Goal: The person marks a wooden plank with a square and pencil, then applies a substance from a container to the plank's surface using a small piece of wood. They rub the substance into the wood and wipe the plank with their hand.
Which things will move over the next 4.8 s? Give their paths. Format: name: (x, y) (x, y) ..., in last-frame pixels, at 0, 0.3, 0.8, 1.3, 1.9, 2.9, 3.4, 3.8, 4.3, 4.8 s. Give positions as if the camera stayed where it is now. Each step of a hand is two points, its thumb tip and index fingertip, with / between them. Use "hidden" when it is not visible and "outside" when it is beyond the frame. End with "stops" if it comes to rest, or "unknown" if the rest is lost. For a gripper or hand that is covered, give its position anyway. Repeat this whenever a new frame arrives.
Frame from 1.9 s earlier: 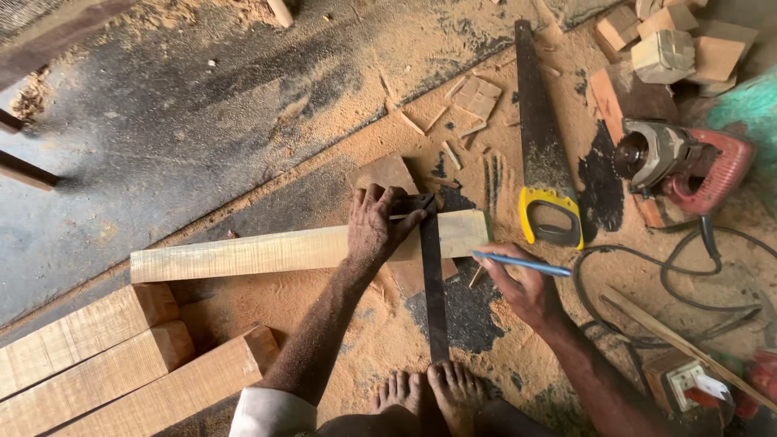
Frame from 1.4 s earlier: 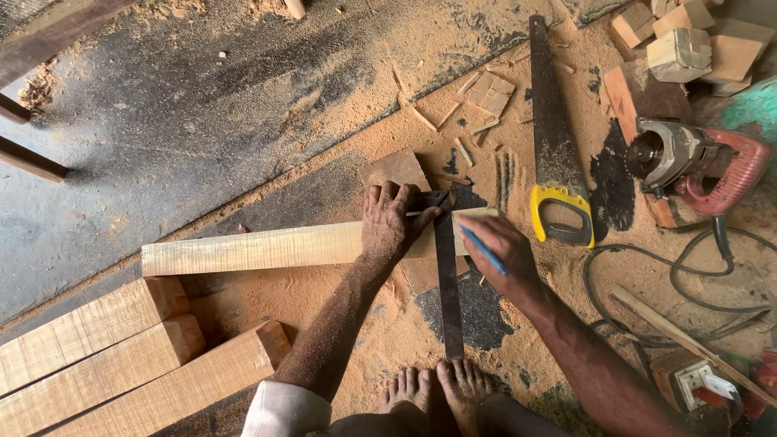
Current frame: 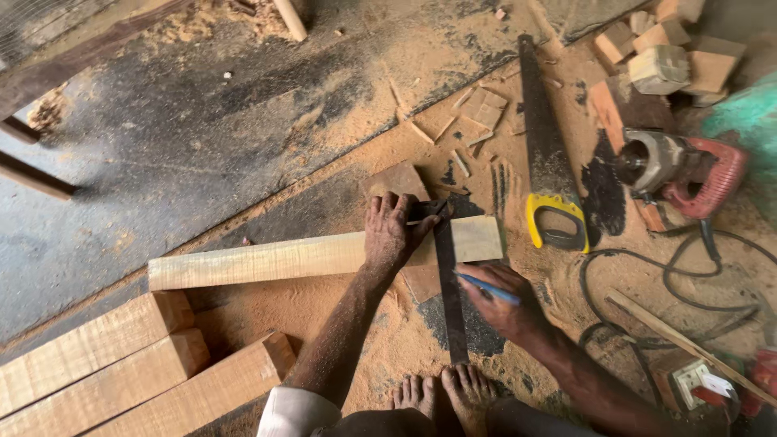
long pale wooden plank: (328, 255) (328, 255) (328, 255) (328, 255) (328, 255) (323, 247) (325, 263) (316, 271) stops
dark metal try square: (448, 279) (449, 278) (448, 286) (449, 293) (447, 292) (415, 268) (423, 294) stops
blue pencil: (488, 288) (460, 285) (450, 240) (446, 274) (452, 241) (490, 268) (497, 273) (481, 293) (459, 300) (460, 301)
left hand: (435, 220)/(412, 203) (435, 219)/(411, 202) (435, 220)/(409, 202) (434, 222)/(408, 202) (431, 219)/(407, 198) (399, 217)/(383, 192) (412, 240)/(398, 219) stops
right hand: (466, 287)/(461, 273) (445, 277)/(441, 262) (441, 250)/(443, 251) (438, 264)/(434, 249) (437, 243)/(437, 236) (483, 261)/(482, 233) (486, 251)/(481, 227) (457, 293)/(455, 285) (436, 292)/(435, 284) (437, 293)/(434, 281)

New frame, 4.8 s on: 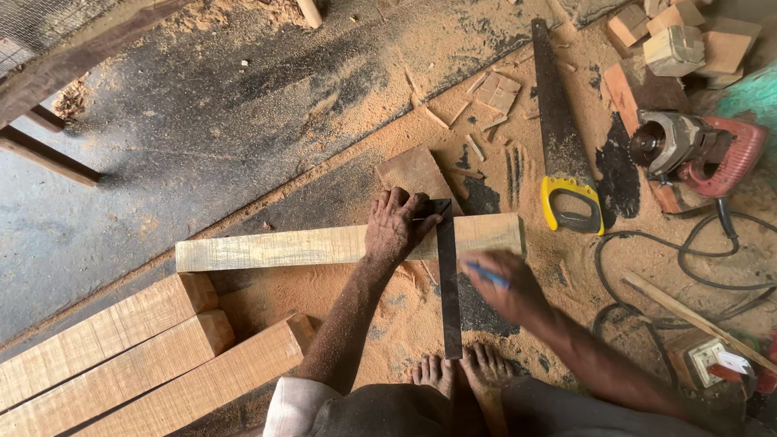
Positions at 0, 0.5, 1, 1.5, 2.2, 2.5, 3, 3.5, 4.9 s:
dark metal try square: (448, 273) (441, 281) (439, 273) (427, 280) (435, 282) (434, 281) (437, 278) (436, 282) (400, 252)
blue pencil: (488, 276) (475, 277) (504, 260) (482, 255) (475, 277) (471, 218) (473, 280) (443, 241) (478, 225)
left hand: (437, 221)/(424, 200) (428, 228)/(420, 205) (422, 225)/(411, 201) (414, 226)/(400, 203) (423, 228)/(409, 204) (424, 226)/(410, 202) (427, 225)/(413, 204) (425, 224)/(411, 202) (369, 207)/(358, 201)
right hand: (465, 268)/(462, 257) (468, 275)/(463, 260) (480, 251)/(474, 237) (461, 250)/(458, 239) (456, 266)/(450, 257) (456, 233)/(454, 227) (453, 283)/(448, 269) (433, 248)/(432, 245) (494, 235)/(473, 204)

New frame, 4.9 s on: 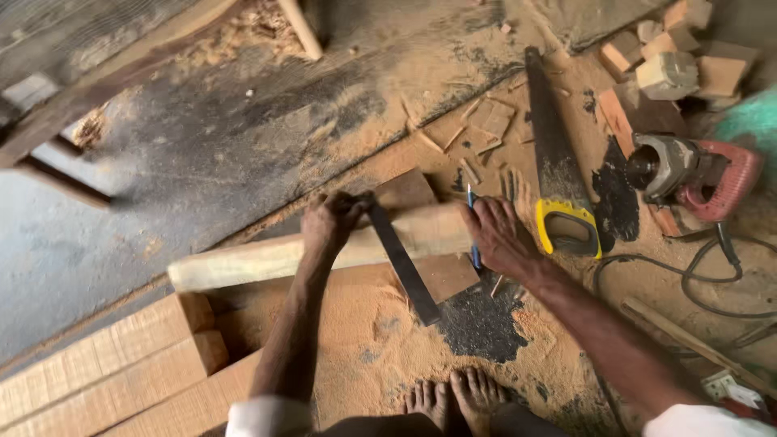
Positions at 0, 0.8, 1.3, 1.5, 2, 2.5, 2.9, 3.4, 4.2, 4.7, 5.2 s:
dark metal try square: (397, 255) (433, 262) (432, 263) (432, 263) (431, 260) (431, 260) (429, 260) (451, 259) (452, 257) (447, 259) (388, 235)
blue pencil: (474, 228) (494, 246) (465, 220) (459, 237) (446, 205) (451, 206) (487, 274) (517, 249) (485, 244) (473, 250) (490, 213)
left hand: (367, 210)/(356, 205) (418, 209)/(403, 189) (417, 208)/(401, 190) (417, 209)/(401, 190) (417, 207)/(402, 188) (417, 207)/(404, 187) (415, 208)/(404, 190) (436, 204)/(424, 185) (437, 204)/(422, 184) (435, 204)/(422, 185) (358, 189)/(347, 185)
right hand: (490, 239)/(468, 207) (473, 245)/(468, 236) (451, 220)/(447, 206) (446, 229)/(440, 218) (438, 213)/(437, 206) (441, 213)/(439, 208) (470, 278)/(466, 268) (495, 251)/(488, 243) (468, 241)/(464, 229) (460, 239)/(456, 227) (481, 244)/(484, 186)

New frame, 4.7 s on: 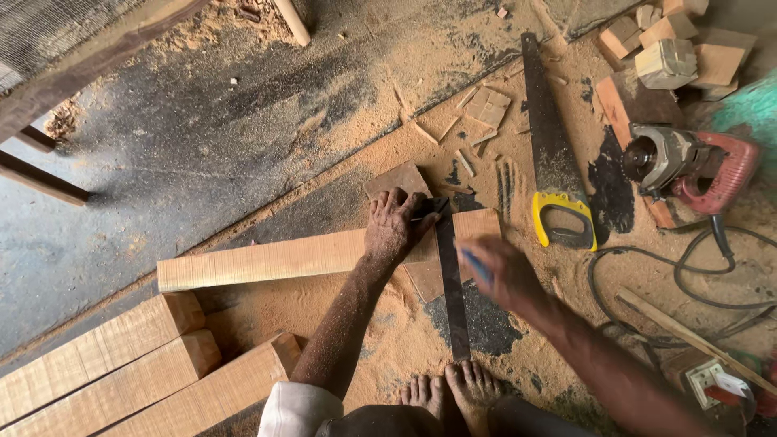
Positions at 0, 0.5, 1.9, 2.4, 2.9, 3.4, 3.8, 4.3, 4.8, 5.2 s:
long pale wooden plank: (331, 252) (333, 251) (332, 244) (347, 250) (334, 259) (338, 256) (332, 260) stops
dark metal try square: (450, 273) (389, 245) (383, 251) (399, 279) (398, 280) (417, 282) (434, 290) stops
blue pencil: (477, 266) (495, 225) (525, 217) (502, 230) (650, 248) (491, 241) (497, 259) (495, 246) (500, 241) (469, 278)
left hand: (438, 216)/(424, 196) (358, 198)/(346, 194) (357, 199)/(345, 196) (368, 223)/(355, 210) (376, 226)/(362, 210) (405, 227)/(398, 211) (426, 247)/(419, 217) (428, 236)/(417, 210) stops
right hand: (464, 254)/(460, 241) (485, 257)/(489, 197) (506, 229)/(506, 196) (495, 270)/(489, 202) (613, 210)/(604, 207) (492, 265)/(482, 215) (498, 263)/(486, 228) (492, 264)/(484, 218) (477, 242)/(473, 223) (452, 269)/(448, 255)

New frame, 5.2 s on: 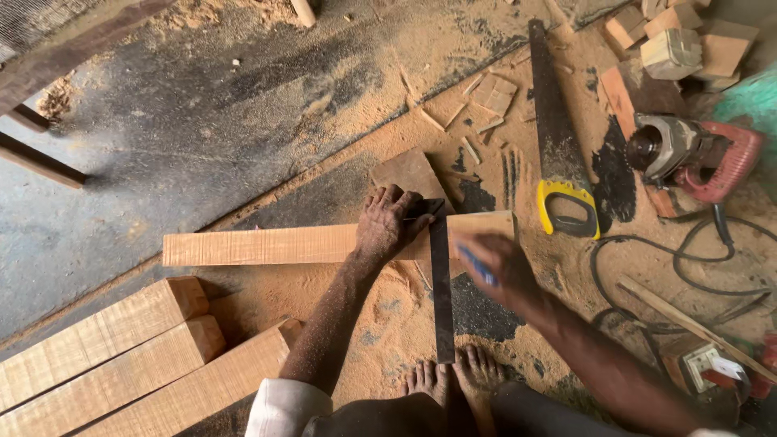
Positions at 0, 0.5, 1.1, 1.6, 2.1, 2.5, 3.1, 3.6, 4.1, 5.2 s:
dark metal try square: (441, 276) (449, 275) (426, 276) (433, 275) (437, 274) (437, 275) (436, 275) (439, 274) (441, 275) (364, 263)
blue pencil: (477, 265) (473, 266) (493, 292) (487, 240) (476, 266) (475, 206) (461, 277) (451, 233) (453, 232) (555, 361)
left hand: (434, 218)/(419, 196) (438, 220)/(424, 196) (420, 222)/(406, 201) (424, 221)/(412, 197) (424, 220)/(412, 197) (424, 220)/(412, 195) (425, 218)/(413, 194) (423, 218)/(412, 196) (423, 219)/(410, 196) (401, 277)/(360, 240)
right hand: (461, 255)/(457, 241) (462, 255)/(457, 239) (477, 300)/(473, 289) (467, 238)/(462, 226) (456, 258)/(450, 245) (459, 223)/(456, 219) (445, 274)/(439, 259) (436, 242)/(435, 239) (433, 246)/(430, 232) (585, 410)/(593, 415)

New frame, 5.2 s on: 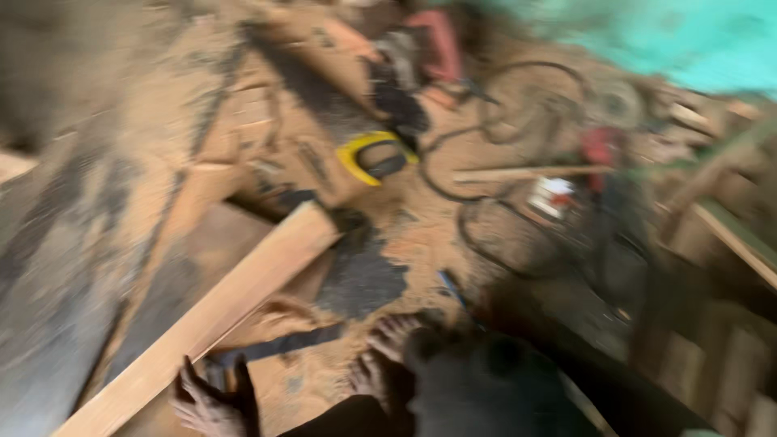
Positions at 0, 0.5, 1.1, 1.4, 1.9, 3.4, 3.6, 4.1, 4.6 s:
long pale wooden plank: (200, 330) (201, 313) (161, 318) stops
white plastic jar with label: hidden hidden outside outside outside (351, 313) (353, 327) (340, 314) (339, 337)
blue jar lid: hidden hidden outside outside outside (367, 293) (364, 313) (351, 283) (395, 225)
left hand: (247, 348)/(185, 351) (256, 267)/(232, 253) (292, 430)/(243, 436) outside outside (352, 328)/(312, 313) (307, 332)/(348, 315) (322, 332)/(299, 313) (278, 341)/(319, 306)
right hand: (484, 306)/(494, 302) (537, 286)/(543, 277) (352, 292)/(339, 279) (336, 297)/(324, 287) (316, 295)/(305, 285) (354, 278)/(347, 281) (348, 329)/(328, 296) (333, 292)/(328, 281) (391, 235)/(378, 210)

